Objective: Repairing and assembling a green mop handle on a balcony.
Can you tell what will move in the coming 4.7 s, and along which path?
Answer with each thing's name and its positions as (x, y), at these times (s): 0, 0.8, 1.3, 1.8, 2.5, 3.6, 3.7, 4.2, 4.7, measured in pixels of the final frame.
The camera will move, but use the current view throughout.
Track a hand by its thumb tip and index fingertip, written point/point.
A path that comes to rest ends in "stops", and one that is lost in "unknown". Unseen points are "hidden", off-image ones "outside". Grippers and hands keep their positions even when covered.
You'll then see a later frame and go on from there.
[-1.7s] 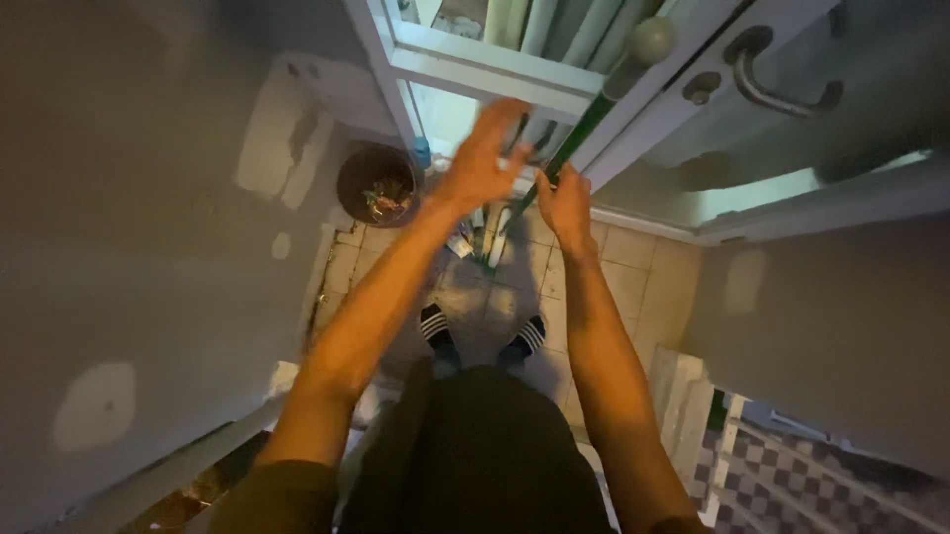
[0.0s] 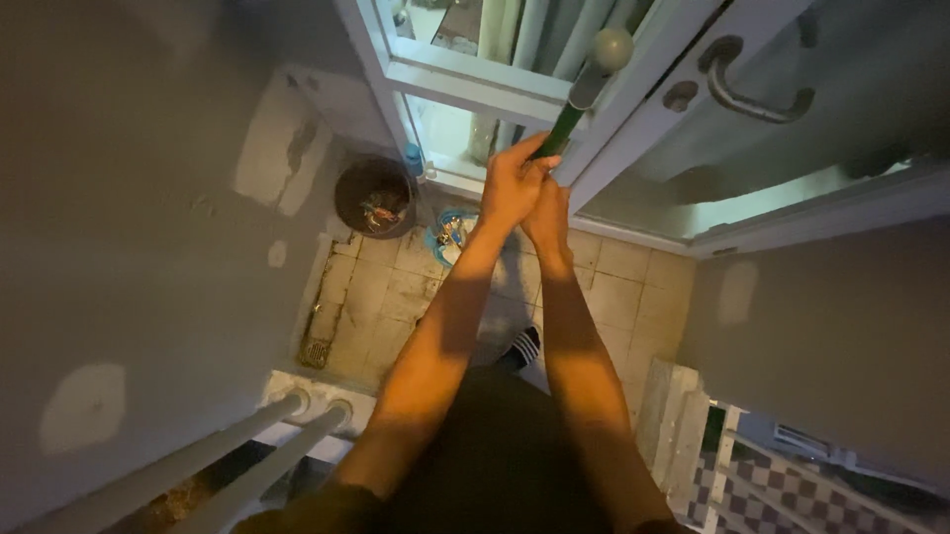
green-handled mop: (555, 139) (540, 140) (554, 139) (580, 145) (546, 147) (553, 130) (557, 130) (545, 135) (521, 133)
left hand: (555, 159)/(555, 132) (541, 161)/(540, 144) (559, 159)/(557, 139) (581, 169)/(587, 151) (550, 167)/(553, 152) (563, 150)/(560, 135) (570, 151)/(566, 135) (552, 154)/(548, 140) (522, 150)/(520, 127)
right hand: (519, 177)/(527, 172) (514, 181)/(521, 171) (519, 186)/(528, 172) (558, 188)/(567, 174) (529, 189)/(538, 170) (535, 180)/(542, 161) (542, 179)/(549, 162) (526, 179)/(532, 165) (495, 177)/(503, 161)

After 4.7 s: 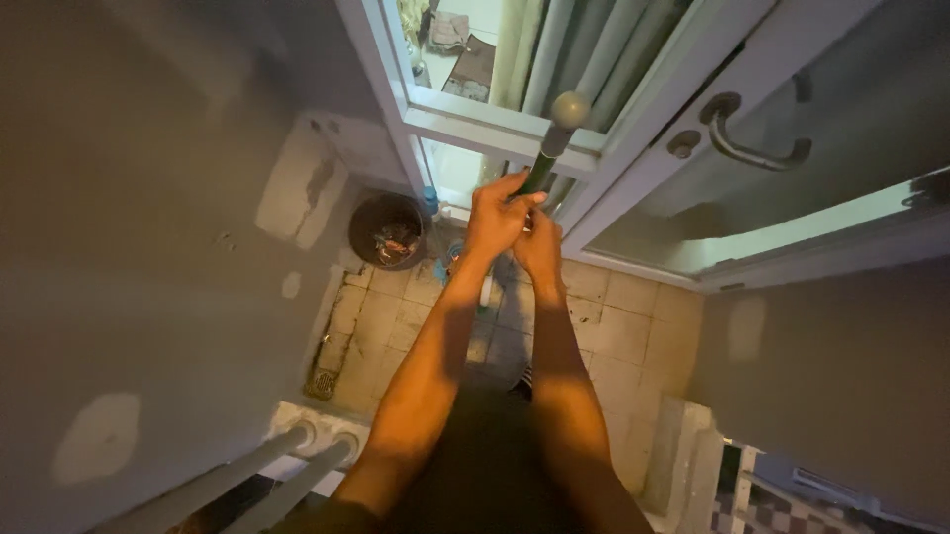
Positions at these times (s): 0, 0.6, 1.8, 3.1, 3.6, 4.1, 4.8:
green-handled mop: (536, 178) (563, 178) (532, 175) (527, 176) (529, 172) (568, 185) (536, 178)
left hand: (538, 194)/(536, 173) (571, 198)/(571, 182) (535, 194)/(535, 175) (534, 195)/(534, 182) (533, 192)/(534, 171) (576, 203)/(575, 190) (542, 195)/(543, 182)
right hand: (510, 217)/(518, 202) (548, 220)/(553, 203) (509, 218)/(516, 204) (514, 216)/(519, 201) (505, 216)/(515, 199) (554, 225)/(560, 205) (519, 218)/(526, 202)

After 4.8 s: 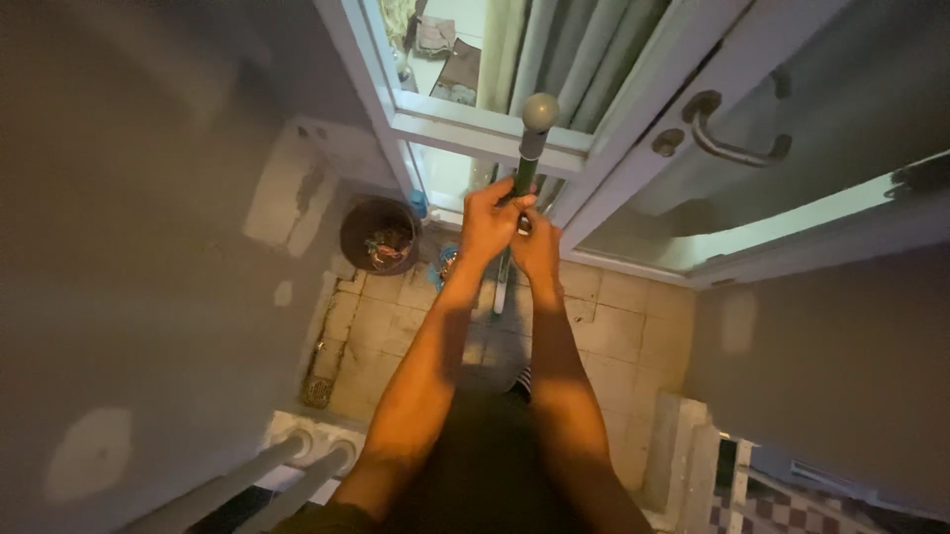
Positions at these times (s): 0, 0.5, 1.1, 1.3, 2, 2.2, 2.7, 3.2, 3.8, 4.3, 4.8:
green-handled mop: (524, 179) (510, 174) (558, 180) (554, 182) (505, 167) (506, 164) (548, 174) (545, 180) (506, 180) (536, 182) (563, 183)
left hand: (530, 197)/(531, 184) (512, 192)/(511, 172) (568, 195)/(567, 181) (565, 200)/(565, 185) (506, 184)/(505, 161) (506, 184)/(507, 163) (551, 193)/(550, 173) (554, 199)/(552, 190) (505, 197)/(507, 176) (539, 203)/(540, 189) (573, 203)/(573, 187)
right hand: (508, 220)/(515, 204) (491, 216)/(499, 201) (542, 220)/(547, 204) (542, 222)/(548, 204) (482, 213)/(493, 196) (483, 212)/(494, 195) (526, 218)/(533, 203) (532, 220)/(537, 202) (487, 220)/(494, 209) (518, 223)/(523, 205) (548, 224)/(552, 206)

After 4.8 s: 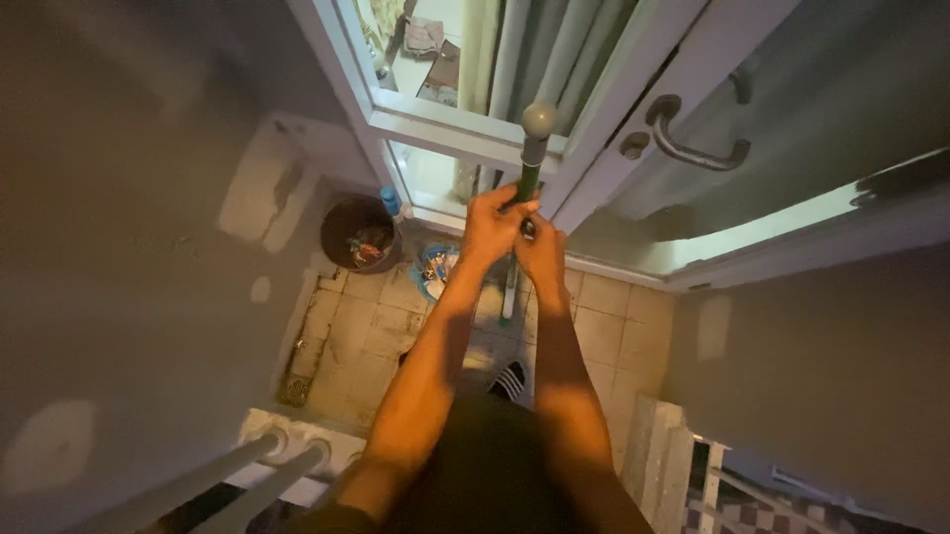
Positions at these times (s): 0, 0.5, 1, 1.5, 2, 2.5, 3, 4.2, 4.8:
green-handled mop: (527, 184) (492, 176) (473, 174) (521, 182) (507, 180) (469, 170) (488, 172) (474, 175) (496, 177)
left hand: (535, 203)/(535, 187) (494, 195)/(496, 180) (475, 191)/(476, 168) (526, 200)/(526, 185) (511, 197)/(513, 184) (468, 190)/(469, 173) (488, 191)/(487, 169) (471, 196)/(475, 177) (497, 195)/(497, 182)
right hand: (514, 224)/(519, 207) (479, 217)/(484, 203) (460, 217)/(466, 199) (507, 221)/(513, 206) (494, 219)/(499, 205) (455, 215)/(460, 198) (471, 216)/(479, 202) (460, 219)/(465, 203) (480, 219)/(485, 206)

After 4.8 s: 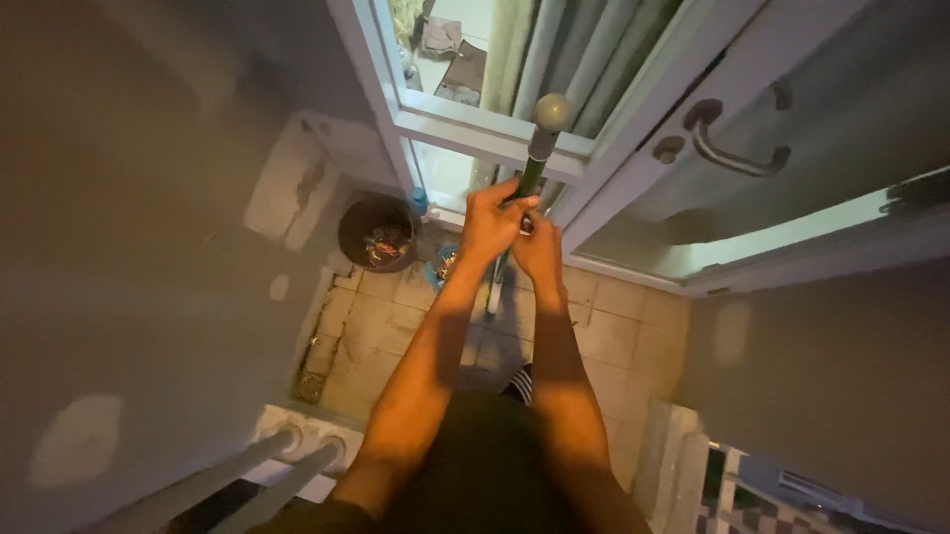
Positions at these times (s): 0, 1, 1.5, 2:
green-handled mop: (530, 179) (523, 181) (501, 175) (540, 180)
left hand: (533, 198)/(534, 184) (529, 199)/(527, 183) (505, 193)/(504, 175) (547, 198)/(547, 186)
right hand: (511, 221)/(515, 208) (511, 223)/(513, 207) (486, 220)/(491, 203) (526, 222)/(530, 207)

